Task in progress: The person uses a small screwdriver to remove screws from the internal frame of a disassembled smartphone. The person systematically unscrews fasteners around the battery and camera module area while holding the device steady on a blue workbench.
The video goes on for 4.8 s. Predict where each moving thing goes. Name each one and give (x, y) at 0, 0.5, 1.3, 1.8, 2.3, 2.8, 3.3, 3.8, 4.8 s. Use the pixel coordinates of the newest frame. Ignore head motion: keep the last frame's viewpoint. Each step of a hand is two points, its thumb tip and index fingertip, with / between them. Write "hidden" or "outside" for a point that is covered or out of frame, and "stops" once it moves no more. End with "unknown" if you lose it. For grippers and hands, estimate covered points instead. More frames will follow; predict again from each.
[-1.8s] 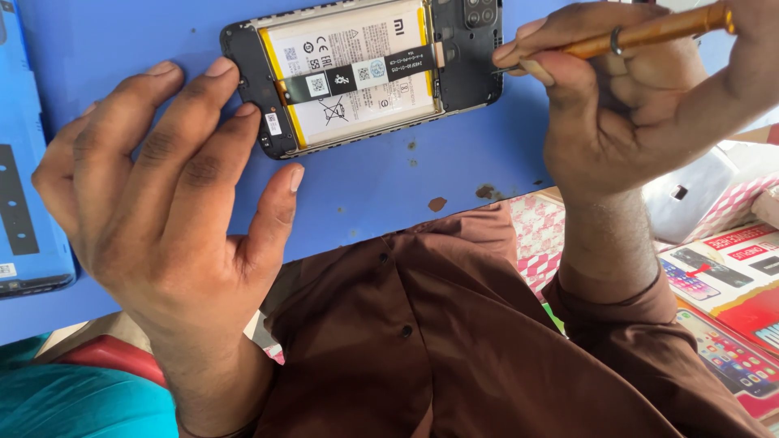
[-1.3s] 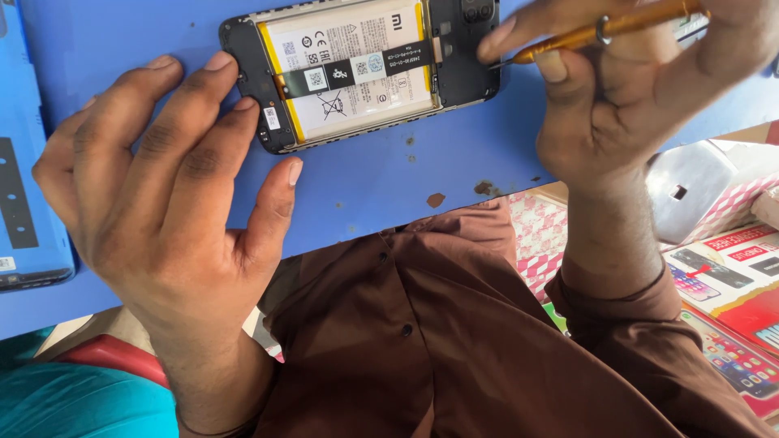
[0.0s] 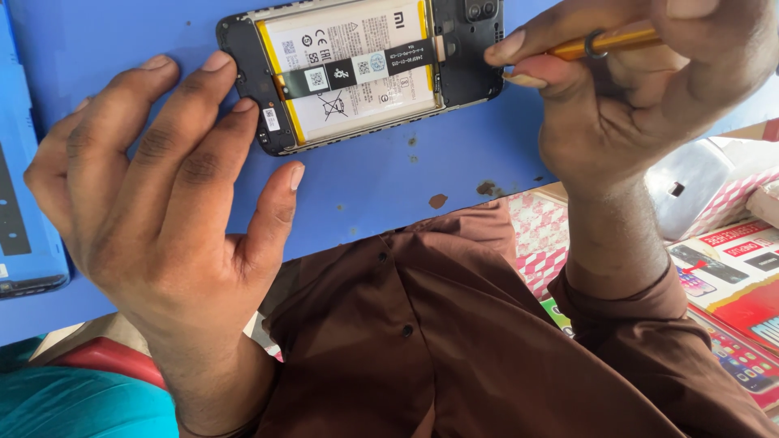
orange precision screwdriver: (593, 45) (584, 49) (600, 44) (579, 29) (595, 30) (591, 27) (575, 50) (556, 48) outside
left hand: (280, 182)/(237, 128) (282, 180)/(239, 127) (301, 166)/(234, 132) (270, 166)/(206, 134) (265, 174)/(219, 148) (267, 188)/(233, 166) (261, 191)/(233, 171) (261, 191)/(233, 170) (386, 179)/(342, 125)
right hand: (532, 48)/(572, 38) (545, 59)/(541, 63) (501, 74)/(514, 56) (500, 70)/(559, 15) (532, 57)/outside (538, 46)/outside (565, 44)/(621, 20) (610, 11)/outside (506, 0)/outside

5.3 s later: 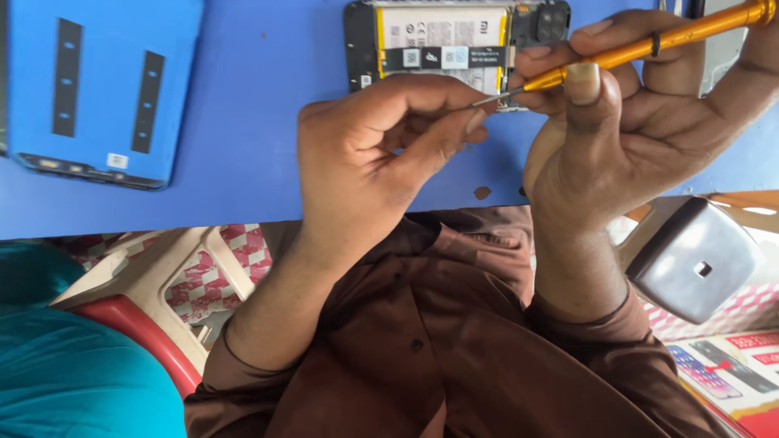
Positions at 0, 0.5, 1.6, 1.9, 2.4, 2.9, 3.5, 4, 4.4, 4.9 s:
orange precision screwdriver: (633, 51) (626, 53) (618, 69) (609, 79) (603, 88) (598, 80) (618, 83) (623, 60) outside outside
left hand: (473, 112)/(469, 105) (470, 101)/(466, 91) (481, 110)/(473, 111) (481, 113)/(471, 120) (475, 117)/(469, 118) (469, 115)/(457, 110) (501, 140)/(484, 81) (353, 155)/(315, 133) (345, 157)/(291, 106) (346, 135)/(264, 60)
right hand: (584, 49)/outside (574, 53)/(765, 22) (568, 75)/(774, 22) (558, 75)/(739, 45) (549, 87)/(715, 68) (536, 79)/(719, 53) (573, 71)/(777, 35) (560, 52)/outside outside outside

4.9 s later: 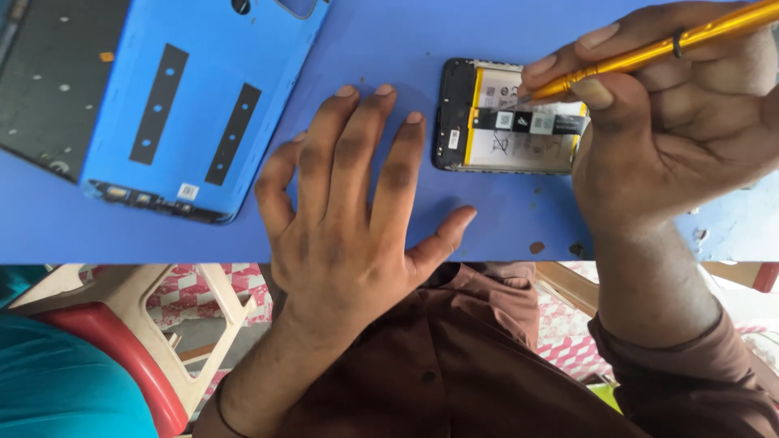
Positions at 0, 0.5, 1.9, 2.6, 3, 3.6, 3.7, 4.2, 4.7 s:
orange precision screwdriver: (657, 50) (633, 49) (570, 76) (534, 108) (518, 150) (538, 130) (527, 147) (502, 132) (547, 99)
left hand: (474, 198)/(406, 119) (479, 200)/(449, 112) (472, 203)/(441, 128) (492, 250)/(449, 162) (489, 247)/(456, 174) (487, 244)/(457, 173) (485, 242)/(460, 171) (468, 222)/(449, 157) (464, 209)/(453, 143)
right hand: (601, 41)/(658, 16) (596, 42)/(638, 25) (522, 79)/(687, 5) (502, 99)/(594, 25) (494, 123)/(546, 100) (496, 140)/(597, 86) (498, 128)/(593, 86) (482, 114)/(534, 77) (492, 107)/(622, 23)

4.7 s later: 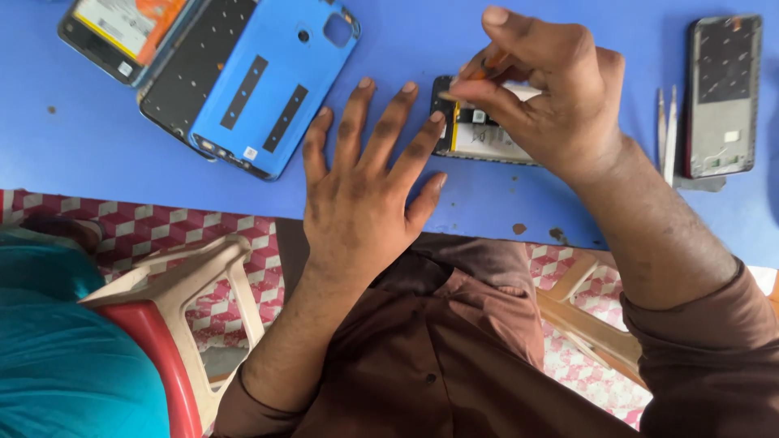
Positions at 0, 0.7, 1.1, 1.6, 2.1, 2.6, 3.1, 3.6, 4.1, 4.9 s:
orange precision screwdriver: (478, 73) (490, 70) (474, 81) (474, 76) (456, 91) (536, 16) (774, 101) (645, 145) (627, 148) (616, 151)
left hand: (445, 173)/(432, 118) (442, 175)/(429, 120) (443, 174)/(429, 121) (440, 157)/(427, 123) (439, 147)/(423, 121) (443, 154)/(427, 116) (452, 157)/(430, 103) (465, 154)/(439, 111) stops
right hand: (453, 88)/(500, 21) (460, 86)/(518, 20) (442, 96)/(492, 40) (454, 86)/(487, 29) (425, 110)/(462, 37) (545, 7)/outside (720, 104)/outside (609, 149)/(714, 116) (588, 148)/(692, 119) (585, 150)/(672, 118)

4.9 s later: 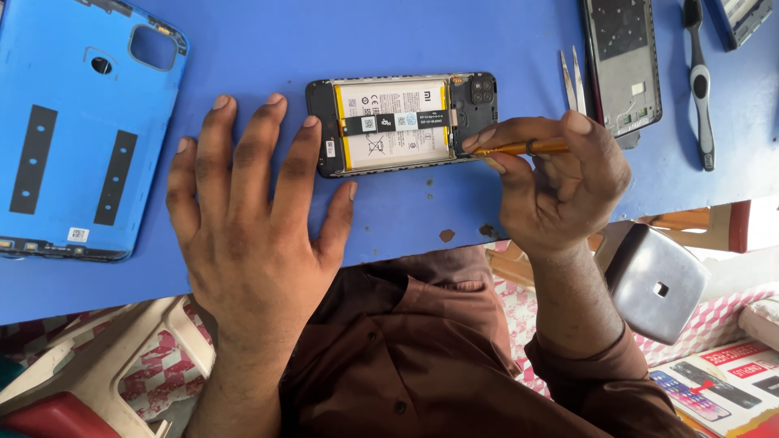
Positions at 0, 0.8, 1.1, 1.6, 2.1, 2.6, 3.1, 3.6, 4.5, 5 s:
orange precision screwdriver: (526, 148) (647, 77) (611, 62) (548, 69) (543, 71) (528, 69) (519, 66) (517, 74) (545, 48) (528, 55)
left hand: (357, 178)/(306, 128) (359, 180)/(307, 134) (352, 175)/(309, 123) (346, 154)/(304, 112) (345, 159)/(303, 120) (344, 152)/(304, 112) (350, 162)/(307, 114) (351, 172)/(304, 119) (353, 164)/(308, 117) (352, 161)/(310, 114)
right hand: (495, 144)/(580, 106) (631, 78)/(745, 40) (574, 63)/(707, 17) (526, 81)/outside (527, 93)/(623, 2) (517, 90)/(608, 4) (484, 79)/(571, 6) (476, 78)/(566, 26) (515, 53)/outside (490, 64)/outside

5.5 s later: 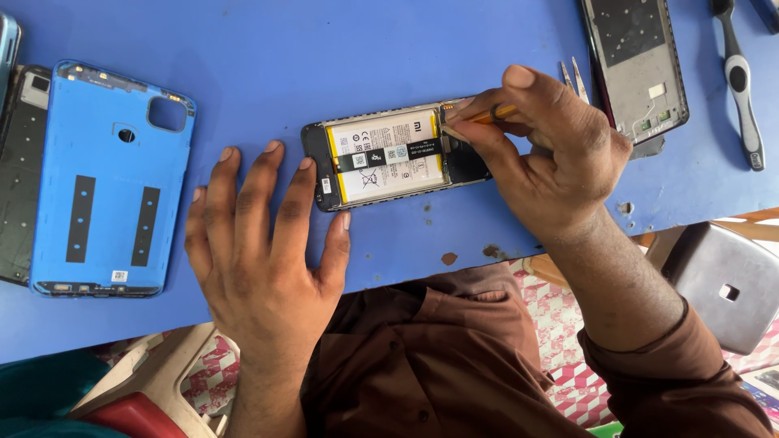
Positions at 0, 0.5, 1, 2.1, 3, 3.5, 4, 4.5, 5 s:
orange precision screwdriver: (489, 114) (481, 119) (480, 118) (464, 122) (486, 96) (503, 108) (484, 100) (471, 85) (481, 90)
right hand: (455, 118)/(521, 71) (467, 112)/(503, 71) (452, 123)/(497, 78) (461, 122)/(486, 91) (459, 124)/(499, 56) (475, 124)/(527, 45) (473, 118)/(498, 53) (444, 128)/(486, 30) (452, 112)/(503, 28)

